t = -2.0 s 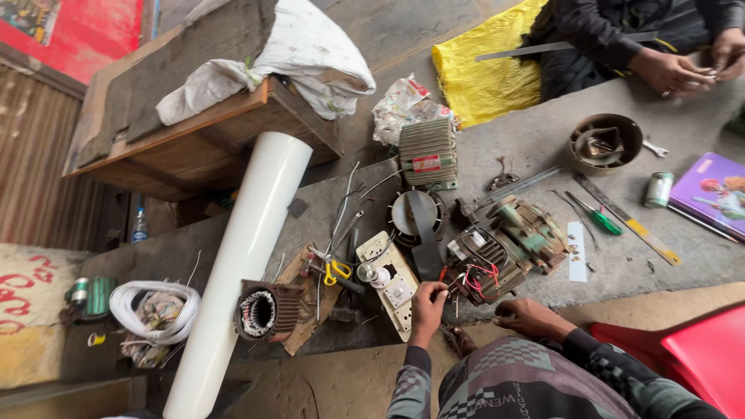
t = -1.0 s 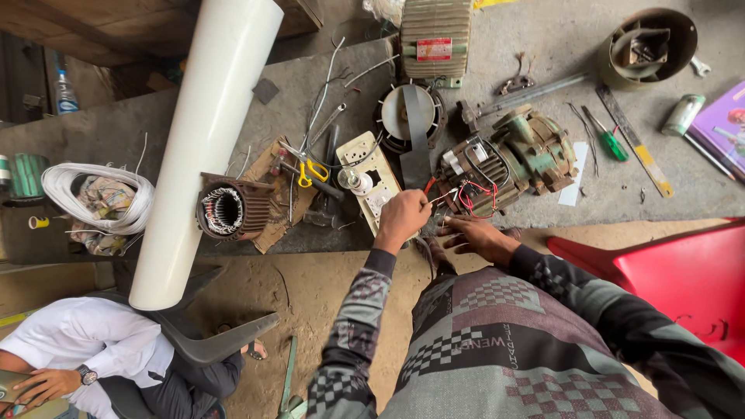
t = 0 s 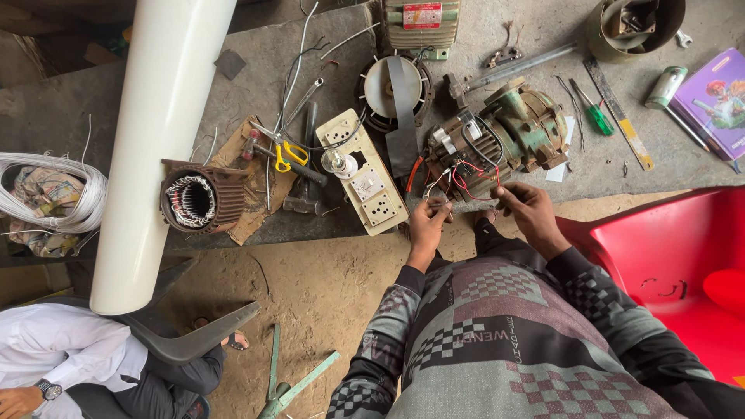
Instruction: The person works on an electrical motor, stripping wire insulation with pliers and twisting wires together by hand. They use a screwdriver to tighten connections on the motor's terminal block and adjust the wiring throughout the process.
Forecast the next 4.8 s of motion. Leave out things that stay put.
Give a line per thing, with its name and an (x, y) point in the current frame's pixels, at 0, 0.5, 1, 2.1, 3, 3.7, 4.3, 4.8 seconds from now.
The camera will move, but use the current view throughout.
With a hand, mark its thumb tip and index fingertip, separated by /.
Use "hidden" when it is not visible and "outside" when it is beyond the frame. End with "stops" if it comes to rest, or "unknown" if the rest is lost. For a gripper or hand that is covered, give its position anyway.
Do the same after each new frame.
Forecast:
red motor lead wire: (496, 177) (491, 174) (502, 181) (488, 181) (471, 176) (473, 178) (484, 179) (482, 181)
left hand: (448, 204)/(445, 202) (449, 207)/(448, 195) (492, 215)/(481, 191) (434, 196)/(444, 190) (432, 196)/(445, 192) (463, 190)/(468, 186) stops
right hand: (499, 192)/(492, 192) (489, 178)/(489, 165) (508, 190)/(505, 182) (486, 198)/(484, 192) (454, 191)/(453, 188) (463, 191)/(462, 191) (478, 191)/(471, 185) (475, 193)/(469, 188)

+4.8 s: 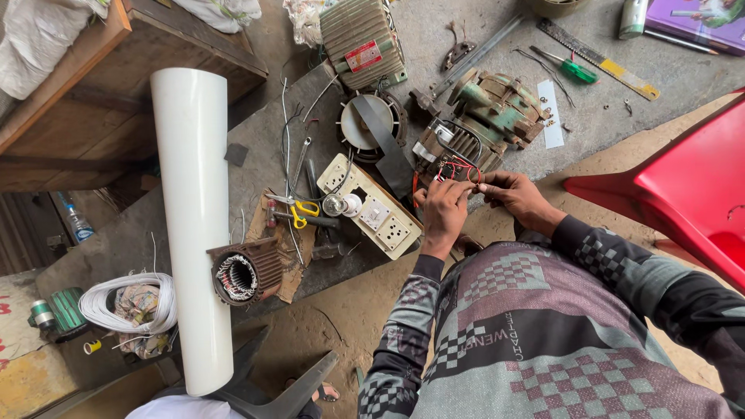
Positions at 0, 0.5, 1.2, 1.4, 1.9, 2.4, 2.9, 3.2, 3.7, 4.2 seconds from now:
red motor lead wire: (475, 175) (477, 176) (473, 173) (476, 175) (475, 176) (470, 178) (462, 180) stops
left hand: (467, 190)/(471, 184) (466, 193)/(471, 187) (470, 191)/(470, 172) (470, 195)/(461, 192) (482, 191)/(484, 187) (468, 190)/(472, 187) (460, 190)/(457, 186) stops
right hand: (484, 186)/(476, 183) (485, 186)/(478, 182) (483, 185)/(481, 185) (483, 184)/(482, 185) (489, 188)/(488, 185) (487, 189)/(489, 188) (486, 197)/(489, 192) (481, 194)/(491, 188) (470, 197)/(475, 192) (473, 188)/(474, 179)

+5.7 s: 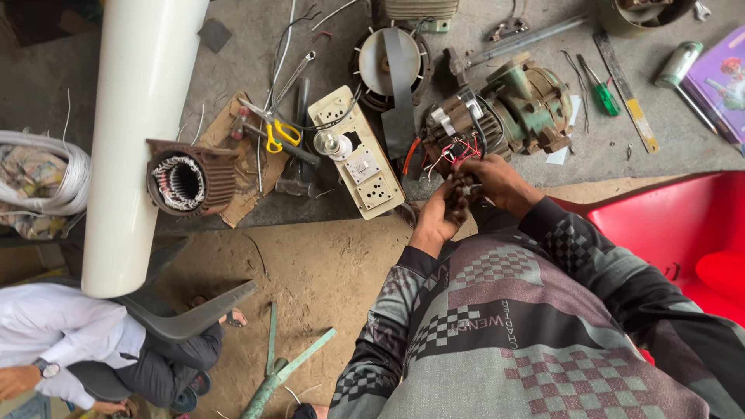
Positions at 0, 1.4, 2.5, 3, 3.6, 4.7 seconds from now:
red motor lead wire: (468, 156) (475, 151) hidden (475, 151) (489, 152) (486, 160)
left hand: (449, 173)/(459, 180) (461, 174)/(457, 167) (476, 162)/(465, 158) (480, 165)/(474, 155) (482, 163)/(479, 155) (474, 170)/(476, 165)
right hand: (458, 164)/(456, 171) (474, 158)/(482, 140) (477, 169)/(462, 165) (482, 169)/(476, 166) (494, 166)/(497, 165) (486, 175)/(490, 178)

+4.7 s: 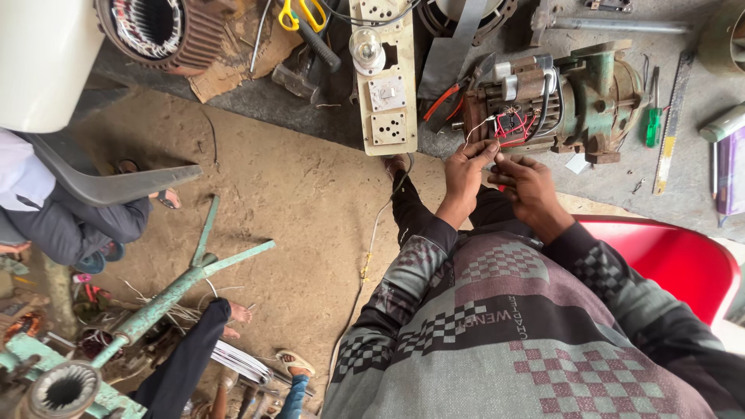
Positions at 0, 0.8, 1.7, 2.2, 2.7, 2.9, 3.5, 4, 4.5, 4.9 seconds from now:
red motor lead wire: (510, 140) (508, 133) (510, 130) (511, 135) (510, 130) (512, 130) (496, 135) (508, 140) stops
left hand: (495, 145)/(497, 141) (485, 143)/(494, 160) (490, 137)/(493, 134) (492, 136)/(493, 131) (496, 140)/(496, 129) (502, 139)/(499, 127) (497, 144)/(490, 136) stops
right hand: (502, 155)/(503, 159) (502, 138)/(498, 147) (509, 136)/(507, 143) (506, 142)/(505, 149) (506, 136)/(511, 139) (510, 136)/(529, 135) (501, 115)/(509, 111) (510, 153)/(503, 163) (502, 149)/(497, 155) (503, 152)/(499, 159)

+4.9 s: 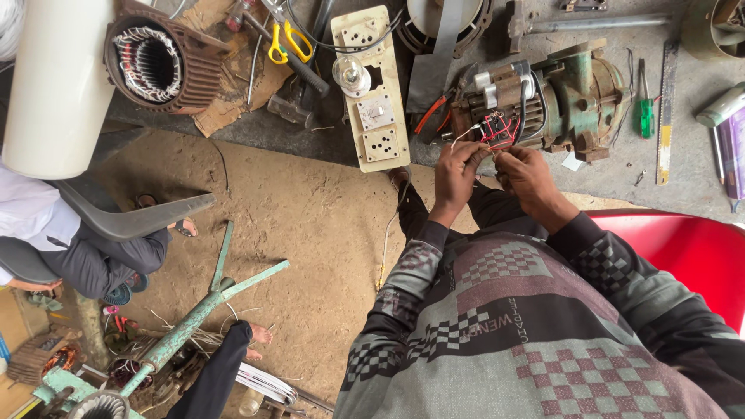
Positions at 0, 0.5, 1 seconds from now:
left hand: (486, 153)/(484, 146) (479, 152)/(478, 149) (482, 148)/(482, 166)
right hand: (498, 156)/(495, 164) (483, 156)/(491, 155) (489, 154)/(506, 162)

